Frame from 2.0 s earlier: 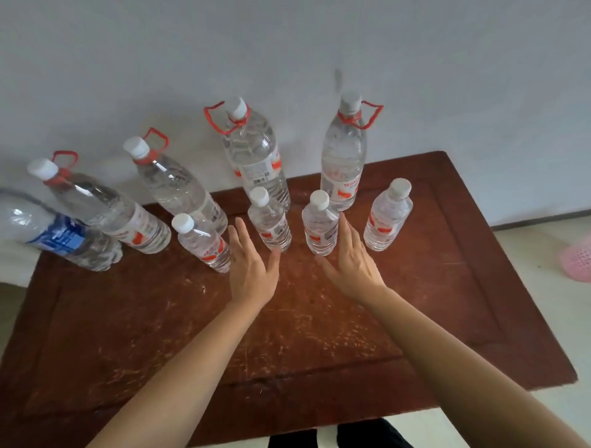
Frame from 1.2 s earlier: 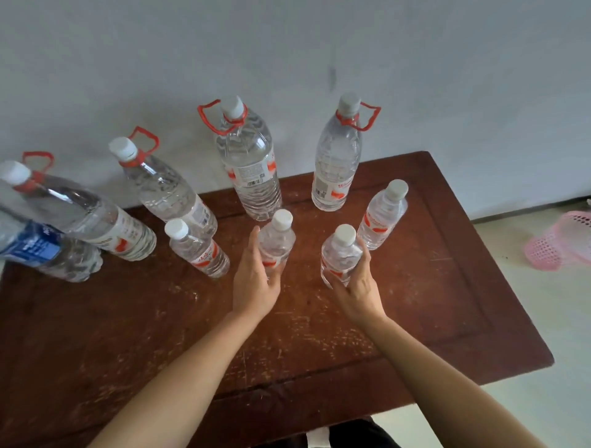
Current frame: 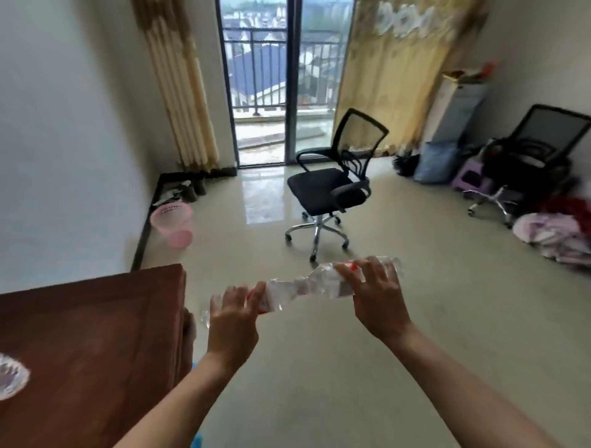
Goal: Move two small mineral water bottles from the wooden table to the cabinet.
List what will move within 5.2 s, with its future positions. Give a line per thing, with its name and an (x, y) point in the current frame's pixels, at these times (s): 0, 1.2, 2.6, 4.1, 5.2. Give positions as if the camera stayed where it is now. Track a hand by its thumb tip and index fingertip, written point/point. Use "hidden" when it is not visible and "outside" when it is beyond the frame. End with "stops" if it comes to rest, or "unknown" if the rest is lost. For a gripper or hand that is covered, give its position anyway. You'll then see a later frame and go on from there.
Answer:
small clear water bottle with white cap: (259, 297) outside hidden hidden hidden
small clear water bottle with white cap: (353, 278) outside hidden hidden hidden
left hand: (242, 327)/(259, 287) outside unknown
right hand: (366, 289)/(343, 263) outside unknown

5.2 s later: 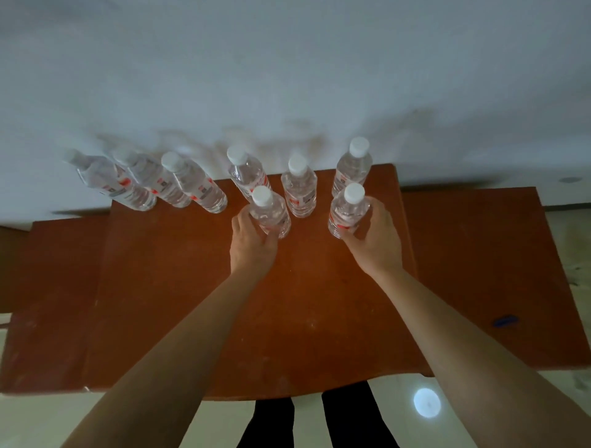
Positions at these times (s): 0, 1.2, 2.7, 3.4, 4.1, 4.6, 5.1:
small clear water bottle with white cap: (270, 212) (244, 268) stops

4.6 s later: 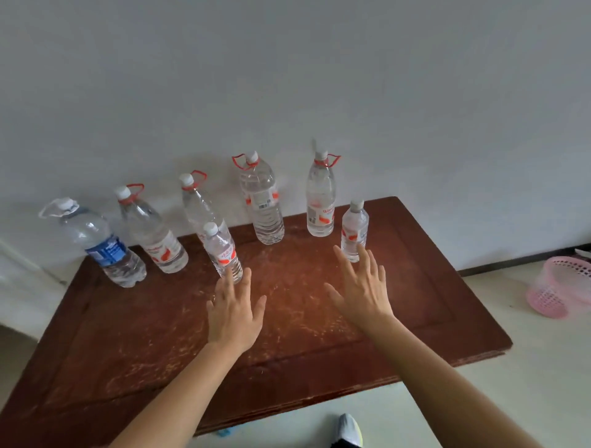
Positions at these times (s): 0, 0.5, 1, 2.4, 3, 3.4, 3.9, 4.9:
small clear water bottle with white cap: (222, 252) (222, 252) (222, 250) (441, 335) hidden hidden hidden hidden
small clear water bottle with white cap: (354, 231) (354, 231) (356, 228) outside hidden hidden hidden hidden
left hand: (264, 296)/(246, 271) (243, 255)/(192, 251) (243, 249)/(216, 249) (423, 358)/(459, 326) unknown
right hand: (325, 283)/(340, 244) (329, 241)/(357, 205) (342, 237)/(372, 217) outside unknown

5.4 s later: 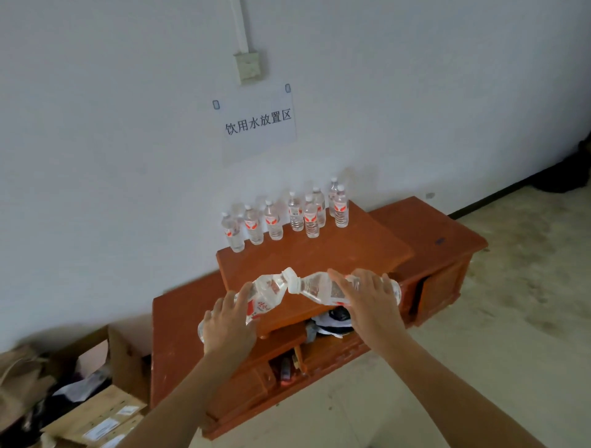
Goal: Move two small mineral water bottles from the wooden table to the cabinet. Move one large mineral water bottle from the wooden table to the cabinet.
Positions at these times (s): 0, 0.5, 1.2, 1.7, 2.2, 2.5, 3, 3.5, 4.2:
small clear water bottle with white cap: (251, 302) (249, 239) (240, 232) (236, 238) (240, 240) (240, 240) hidden hidden hidden
small clear water bottle with white cap: (344, 289) (298, 237) (277, 245) (274, 248) (269, 248) (269, 248) hidden hidden hidden
left hand: (260, 314)/(248, 280) (256, 256)/(238, 236) (250, 240)/(234, 233) (247, 240)/(229, 236) (216, 175)/(204, 172) (188, 174)/(163, 164) unknown
right hand: (345, 319)/(338, 274) (299, 234)/(299, 206) (261, 235)/(273, 224) (260, 238)/(272, 225) (253, 170)/(258, 165) (236, 168)/(234, 155) unknown

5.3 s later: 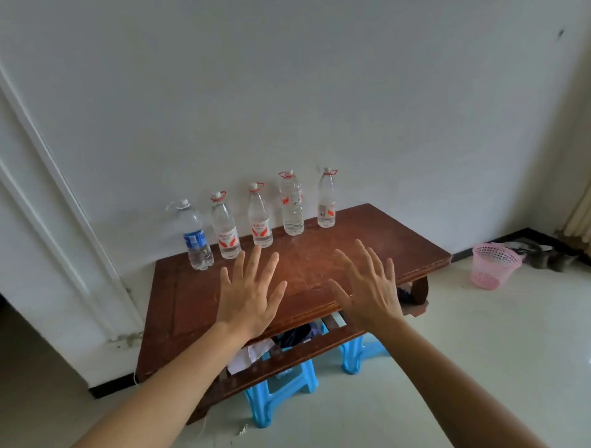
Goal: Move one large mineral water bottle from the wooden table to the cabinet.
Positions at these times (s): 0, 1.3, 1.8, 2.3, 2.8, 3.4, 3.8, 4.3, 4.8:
large ribbed water bottle with red handle: (292, 203) (292, 203) (292, 203) (311, 204) (334, 231) (337, 245) (332, 254) (331, 255) (337, 252)
left hand: (283, 282)/(273, 256) (280, 204)/(273, 198) (285, 213)/(276, 215) (297, 222)/(287, 215) (320, 229)/(319, 209) (320, 236)/(329, 219) (322, 245)/(322, 226) (322, 246)/(322, 228) (327, 253)/(322, 233)
right hand: (331, 278)/(337, 250) (292, 189)/(298, 171) (288, 187)/(295, 165) (315, 184)/(317, 169) (364, 211)/(361, 207) (352, 220)/(362, 222) (340, 242)/(340, 223) (343, 243)/(342, 227) (350, 225)/(371, 226)

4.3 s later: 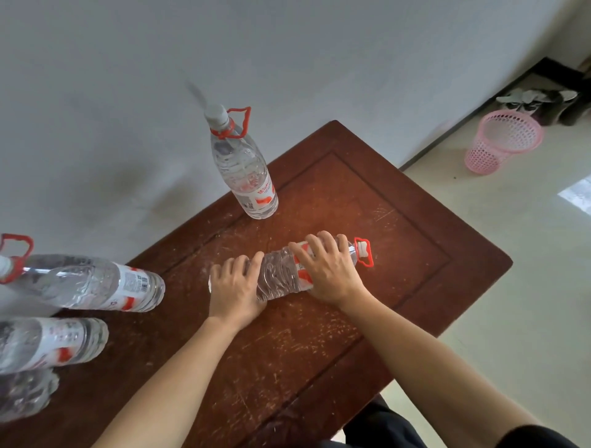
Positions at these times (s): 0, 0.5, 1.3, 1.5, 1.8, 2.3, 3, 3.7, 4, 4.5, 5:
large ribbed water bottle with red handle: (286, 271) (297, 274) (288, 280) (290, 280) (312, 305) outside hidden hidden hidden hidden hidden
left hand: (264, 301)/(255, 257) (278, 326)/(258, 278) (278, 322)/(257, 276) (273, 325)/(258, 278) (279, 354)/(279, 303) outside unknown
right hand: (304, 283)/(298, 245) (314, 270)/(359, 243) (320, 290)/(294, 248) (325, 295)/(302, 255) (337, 340)/(331, 294) outside unknown

